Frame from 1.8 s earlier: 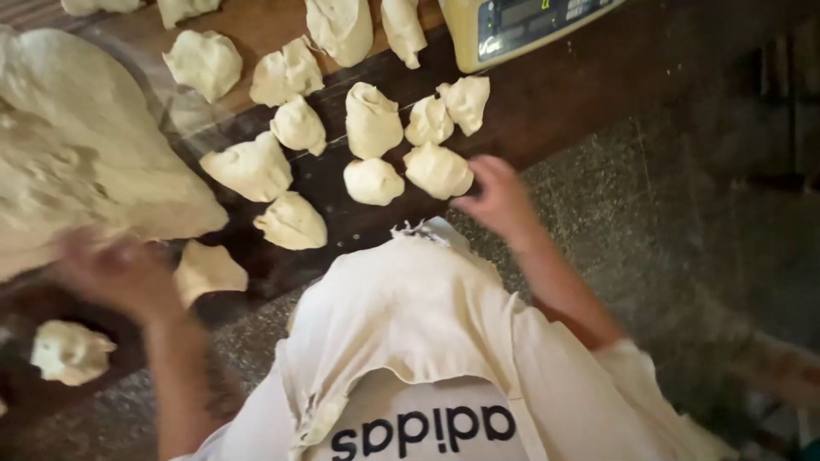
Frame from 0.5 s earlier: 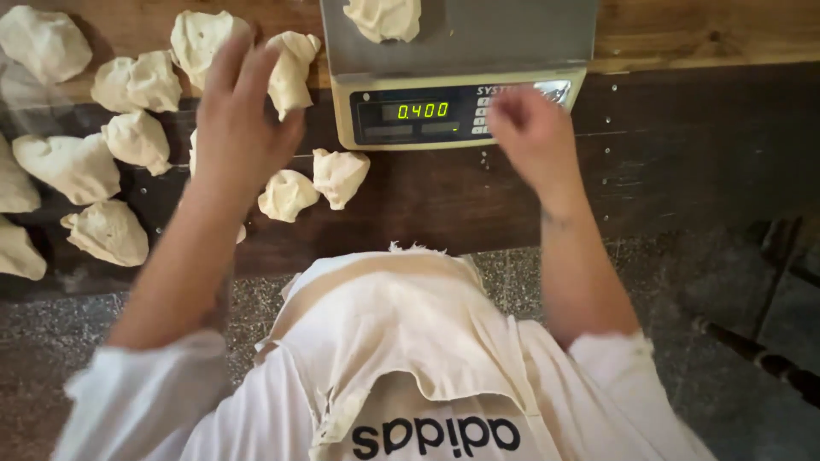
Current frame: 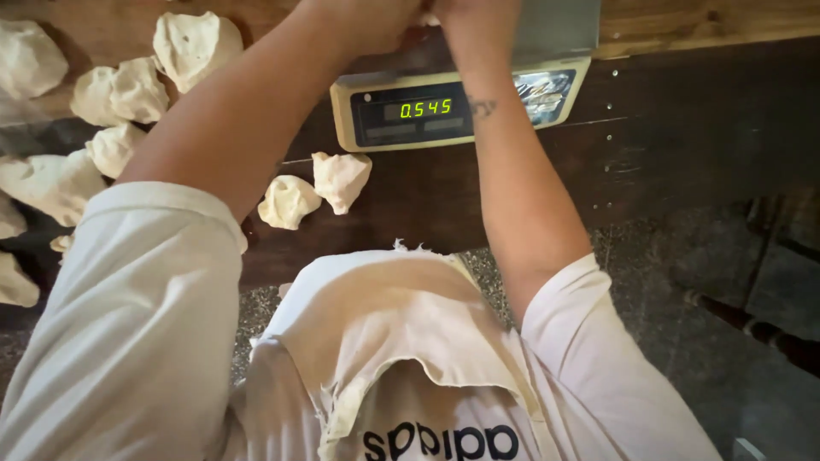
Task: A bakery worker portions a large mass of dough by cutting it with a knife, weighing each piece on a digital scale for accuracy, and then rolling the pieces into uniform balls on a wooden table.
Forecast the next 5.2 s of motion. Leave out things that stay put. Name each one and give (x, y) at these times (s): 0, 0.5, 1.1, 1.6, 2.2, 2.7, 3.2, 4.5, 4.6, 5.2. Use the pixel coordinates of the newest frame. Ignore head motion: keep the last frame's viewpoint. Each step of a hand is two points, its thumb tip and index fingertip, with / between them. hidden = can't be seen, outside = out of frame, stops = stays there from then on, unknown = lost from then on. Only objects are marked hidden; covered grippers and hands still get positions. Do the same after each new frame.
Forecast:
rounded dough lump: (421, 19) (421, 19) (421, 19) (421, 19) outside outside outside outside outside (808, 112)
left hand: (416, 29)/(411, 23) (465, 117)/(464, 10) (421, 272)/(416, 179) (353, 190)/(356, 161) (448, 28)/outside (435, 233)/(447, 204) (353, 246)/(358, 214) (579, 262)/(582, 244) (507, 245)/(504, 236) (363, 211)/(344, 173)
right hand: (403, 22)/(409, 1) (432, 199)/(403, 201) (404, 220)/(399, 200) (472, 106)/(479, 90) (449, 220)/(423, 184) (472, 210)/(460, 194) (437, 190)/(439, 166) outside outside (422, 216)/(413, 182)

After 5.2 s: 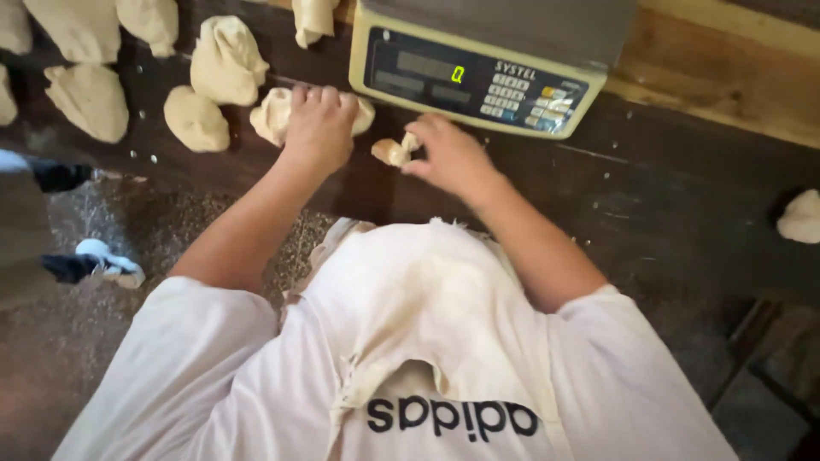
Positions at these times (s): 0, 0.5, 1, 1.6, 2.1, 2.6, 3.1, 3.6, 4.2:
pointed dough lump: (348, 115) outside outside outside outside outside outside outside (500, 51)
small dough scrap: (395, 151) (393, 161) (401, 154) (407, 131) (354, 138) (366, 116) (361, 127) outside outside
left hand: (352, 148)/(346, 103) (422, 102)/outside (407, 108)/(431, 111) (416, 142)/(409, 139) (364, 140)/(374, 142) (339, 105)/(383, 107) (343, 132)/(369, 107) (356, 164)/(360, 153) outside/(488, 21)
right hand: (404, 171)/(409, 137) (397, 171)/(402, 133) (379, 168)/(400, 120) (394, 145)/(397, 117) outside (370, 140)/(366, 121) (377, 124)/(363, 97) outside outside

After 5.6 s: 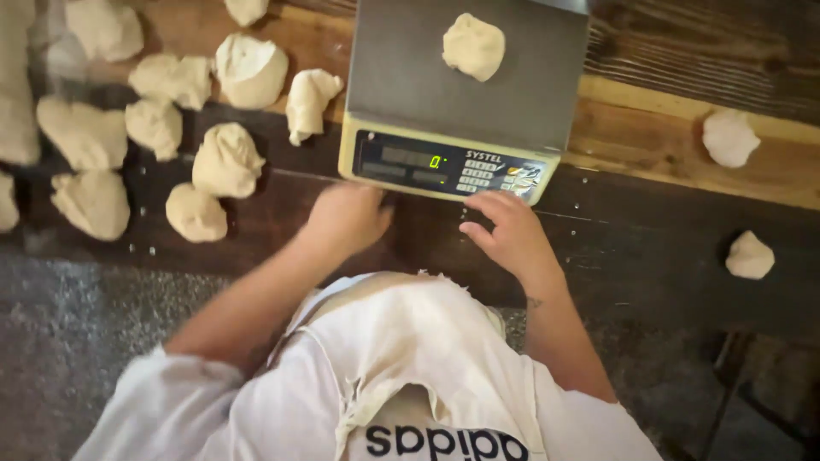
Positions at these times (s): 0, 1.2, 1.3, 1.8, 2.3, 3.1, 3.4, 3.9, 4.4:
elongated dough piece: (310, 104) (310, 102) (277, 156) (327, 228) (379, 254) (333, 254) (345, 230) (393, 246) (346, 242)
left hand: (390, 213)/(378, 193) (297, 131)/(292, 103) (276, 165)/(268, 145) (329, 255)/(315, 199) (389, 263)/(384, 232) (334, 242)/(335, 227) (338, 248)/(321, 213) (383, 241)/(391, 220) (345, 252)/(344, 234)
right hand: (463, 228)/(462, 206) (473, 184)/(471, 175) (427, 223)/(426, 198) (359, 250)/(344, 219) (380, 265)/(376, 259) (447, 216)/(440, 191) (360, 251)/(363, 206) (415, 271)/(406, 264) (504, 81)/(500, 77)

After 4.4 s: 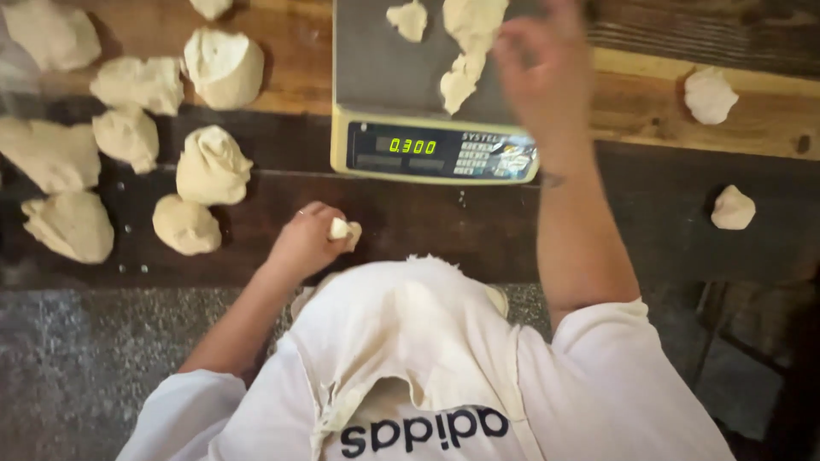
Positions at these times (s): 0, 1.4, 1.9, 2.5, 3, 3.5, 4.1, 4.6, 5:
small round dough lump: (474, 23) (459, 26) (547, 193) (711, 138) (676, 138) stops
elongated dough piece: (343, 232) (316, 225) stops
large folded dough lump: (213, 165) (213, 165) (213, 165) (213, 165) (219, 135) (489, 18) (487, 16) (471, 22) (463, 33)
small oval dough scrap: hidden hidden hidden hidden hidden hidden (457, 197) (410, 200) (372, 202)
left hand: (344, 242)/(341, 223) (399, 161)/(381, 93) (597, 121)/(595, 98) (542, 207)/(538, 162) (230, 144)/(204, 111) (469, 89)/outside (531, 79)/outside (408, 243)/(406, 212) (457, 75)/(485, 14)
right hand: (500, 46)/(495, 42) (457, 43)/outside (663, 149)/(595, 151) (681, 147)/(746, 126) (514, 214)/(511, 185) (470, 34)/(490, 10) (453, 209)/(454, 176) (516, 153)/(525, 135) (460, 29)/(474, 16)

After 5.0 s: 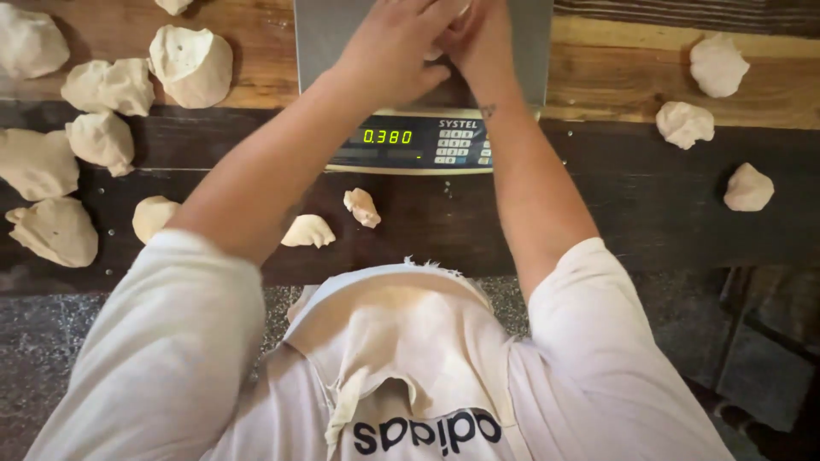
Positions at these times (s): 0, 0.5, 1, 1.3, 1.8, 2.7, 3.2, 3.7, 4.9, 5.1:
large folded dough lump: (442, 28) (438, 13) (443, 24) (443, 24) (443, 24) (647, 117) (606, 73) stops
smooth oval dough lump: (154, 218) (154, 218) (154, 218) (154, 218) (154, 218) (154, 218) (211, 162) outside outside hidden
ragged dough piece: hidden (475, 111) (239, 249) stops
tiny dough scrap: hidden hidden (425, 235) (340, 192) (289, 178) (289, 178) (289, 178) (292, 170) (322, 228) (308, 255)
left hand: (438, 73)/(462, 7) (462, 54)/(489, 15) (417, 234)/(435, 226) (367, 248)/(366, 219) (344, 210)/(349, 197) (411, 242)/(408, 217) (220, 182)/(198, 157) (291, 185)/(279, 159) (312, 227)/(336, 215) (290, 242)/(317, 236)
right hand: (442, 23)/(456, 8) (480, 129)/(470, 107) (463, 242)/(449, 209) (500, 165)/(502, 153) (496, 14)/(510, 2) (658, 99)/(672, 64) (483, 188)/(477, 163) (480, 214)/(475, 189) outside outside

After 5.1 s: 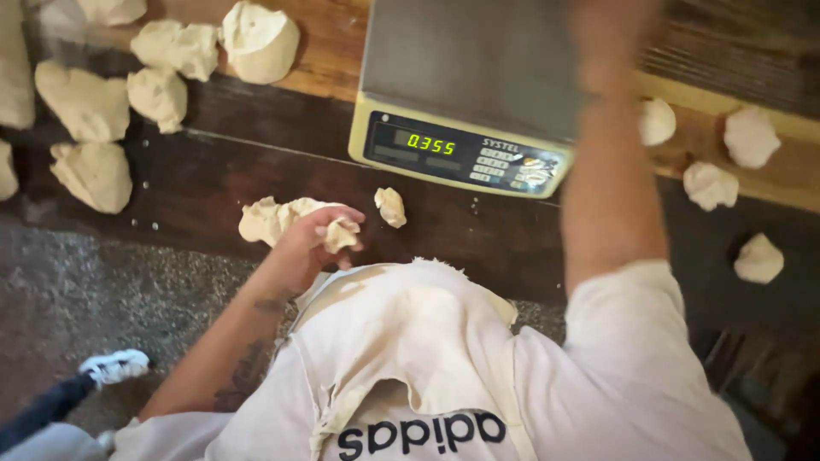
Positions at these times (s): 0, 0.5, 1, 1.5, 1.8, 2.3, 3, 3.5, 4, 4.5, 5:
elongated dough piece: (307, 210) (307, 210) (322, 223) (419, 237) (434, 221) (465, 227) (467, 235) (374, 203) (439, 197) (346, 209) (347, 208)
ragged dough piece: (264, 220) (264, 220) (282, 216) (264, 221) (416, 144) (463, 58) (441, 53) (441, 53) (441, 53) (441, 53) (444, 40)
tiny dough scrap: (341, 234) (223, 191) hidden hidden hidden hidden hidden hidden hidden hidden hidden
left hand: (325, 219)/(350, 218) (236, 188)/(226, 176) (267, 228)/(255, 202) (255, 236)/(254, 218) (402, 157)/(393, 88) (432, 60)/(442, 56) (445, 248)/(460, 185) (357, 210)/(357, 180) (439, 244)/(429, 149) (345, 222)/(356, 187) (339, 219)/(340, 205)
right hand: (536, 3)/outside (388, 227)/(376, 204) (342, 235)/(330, 211) (441, 249)/(432, 228) (444, 239)/(442, 222) (460, 247)/(454, 224) (443, 266)/(437, 226) (462, 210)/(468, 162) (413, 183)/(426, 164) (484, 68)/(475, 42) (467, 36)/(488, 26)

